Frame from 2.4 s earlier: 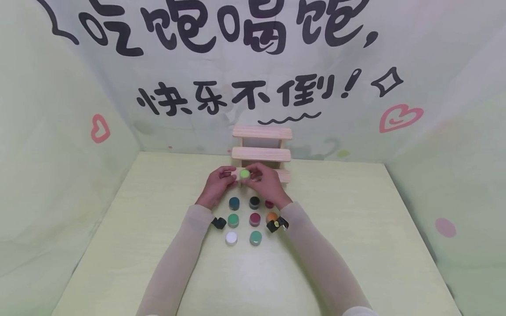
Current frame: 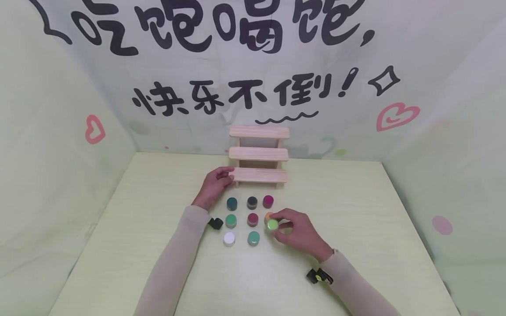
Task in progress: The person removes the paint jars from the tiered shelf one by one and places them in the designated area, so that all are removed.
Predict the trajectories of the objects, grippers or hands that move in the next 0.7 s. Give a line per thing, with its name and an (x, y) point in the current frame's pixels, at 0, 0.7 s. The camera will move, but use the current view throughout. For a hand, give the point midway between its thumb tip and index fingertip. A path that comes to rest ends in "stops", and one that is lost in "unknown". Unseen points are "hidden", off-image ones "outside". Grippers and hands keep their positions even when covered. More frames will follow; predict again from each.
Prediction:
small paint jar with lime green lid: (272, 226) (271, 237)
right hand: (272, 228) (272, 240)

